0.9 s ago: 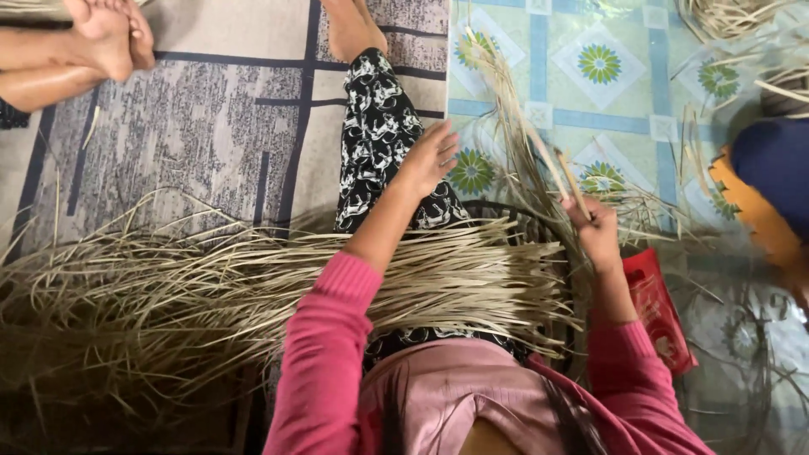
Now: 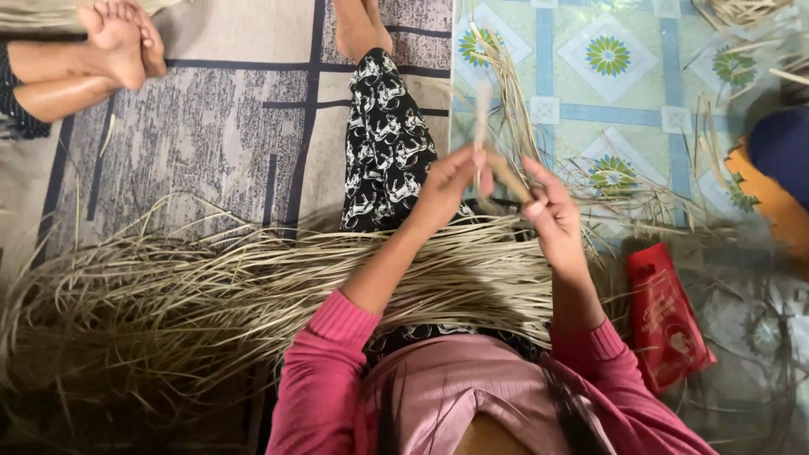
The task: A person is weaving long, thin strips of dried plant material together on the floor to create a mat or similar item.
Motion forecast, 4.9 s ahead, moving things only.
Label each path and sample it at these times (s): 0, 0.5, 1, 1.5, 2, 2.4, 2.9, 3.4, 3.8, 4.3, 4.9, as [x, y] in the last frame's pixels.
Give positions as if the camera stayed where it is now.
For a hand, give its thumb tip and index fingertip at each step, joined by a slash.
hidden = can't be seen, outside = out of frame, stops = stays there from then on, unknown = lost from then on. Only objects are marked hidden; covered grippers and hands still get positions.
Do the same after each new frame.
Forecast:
flat bamboo scraper stick: [509, 179] [485, 180] [489, 165] [533, 207] [499, 203] [505, 180] [615, 166] [499, 183] [492, 190] [501, 198] [500, 201]
single pale dried plant strip: [482, 136] [534, 165] [506, 194] [516, 205] [519, 214] [520, 222] [557, 248] [530, 203] [531, 209] [556, 221] [563, 215]
left hand: [481, 159]/[498, 161] [496, 195]/[511, 177] [504, 195]/[511, 183] [508, 213]/[514, 217] [524, 224]/[523, 225] [516, 229]/[519, 231] [522, 259]/[522, 266] [504, 235]/[509, 237] [507, 238]/[509, 240] [515, 245]/[514, 252] [535, 247]/[539, 255]
right hand: [530, 199]/[526, 158] [509, 209]/[507, 180] [509, 198]/[515, 179] [547, 237]/[550, 222] [515, 228]/[509, 204] [522, 208]/[521, 193] [615, 172]/[593, 168] [525, 214]/[516, 218] [509, 226]/[499, 218] [522, 244]/[513, 232] [520, 235]/[509, 218]

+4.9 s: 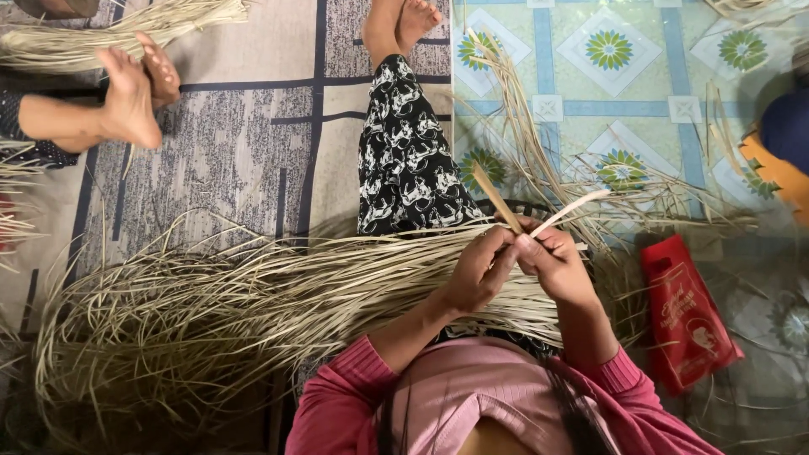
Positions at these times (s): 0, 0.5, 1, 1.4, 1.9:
flat bamboo scraper stick: [499, 203] [585, 186] [554, 232] [535, 261] [514, 242]
single pale dried plant strip: [560, 215] [559, 241] [539, 231] [451, 195] [469, 231]
left hand: [531, 247]/[535, 255] [520, 251]/[533, 246] [502, 248]/[522, 244] [468, 215]/[481, 210] [475, 235]/[484, 224]
right hand: [521, 237]/[509, 220] [603, 226]/[569, 204] [796, 254]/[766, 230] [548, 286]/[540, 275] [541, 260]/[528, 270]

